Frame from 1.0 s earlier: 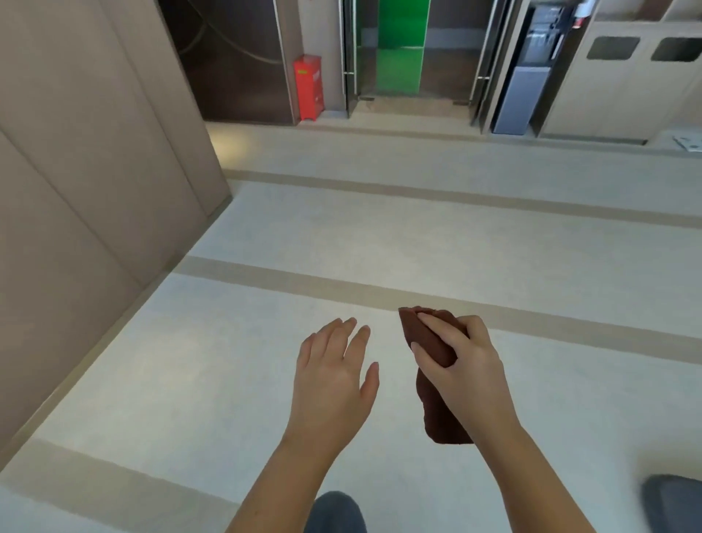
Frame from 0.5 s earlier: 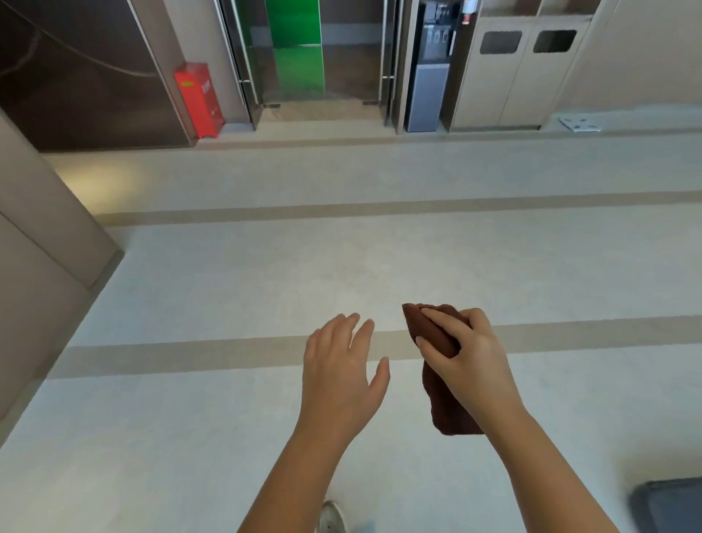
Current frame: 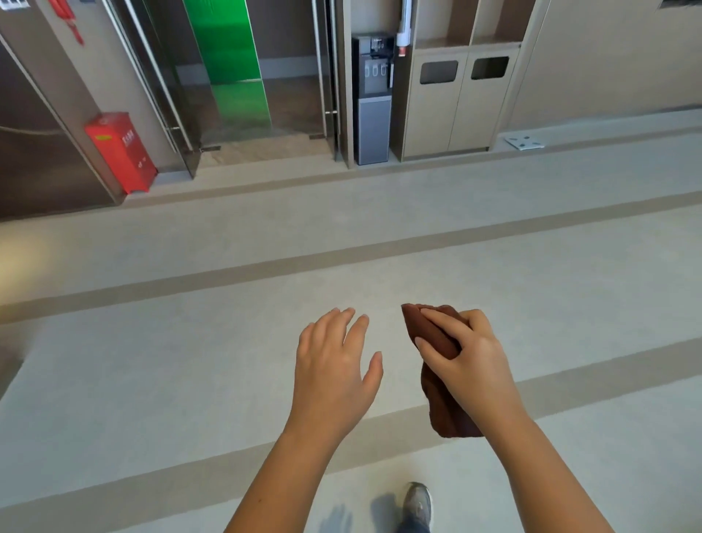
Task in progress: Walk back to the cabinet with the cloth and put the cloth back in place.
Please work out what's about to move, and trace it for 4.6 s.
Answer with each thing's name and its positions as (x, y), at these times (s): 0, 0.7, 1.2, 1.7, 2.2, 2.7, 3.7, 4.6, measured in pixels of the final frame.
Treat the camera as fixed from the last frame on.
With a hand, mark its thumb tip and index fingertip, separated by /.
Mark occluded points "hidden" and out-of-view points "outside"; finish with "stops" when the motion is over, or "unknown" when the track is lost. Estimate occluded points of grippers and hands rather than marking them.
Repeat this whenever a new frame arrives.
brown cloth: (442, 371) (422, 161) (409, 107) (434, 75) (414, 63) (400, 47) outside outside
left hand: (374, 355)/(360, 321) (395, 156)/(387, 144) (391, 100)/(387, 92) (419, 70)/(415, 66) (402, 62)/(398, 60) (390, 48)/(386, 45) outside outside
right hand: (418, 339)/(419, 307) (409, 148)/(410, 135) (401, 97)/(403, 88) (427, 69)/(429, 61) (407, 59)/(409, 54) (395, 43)/(396, 38) outside outside

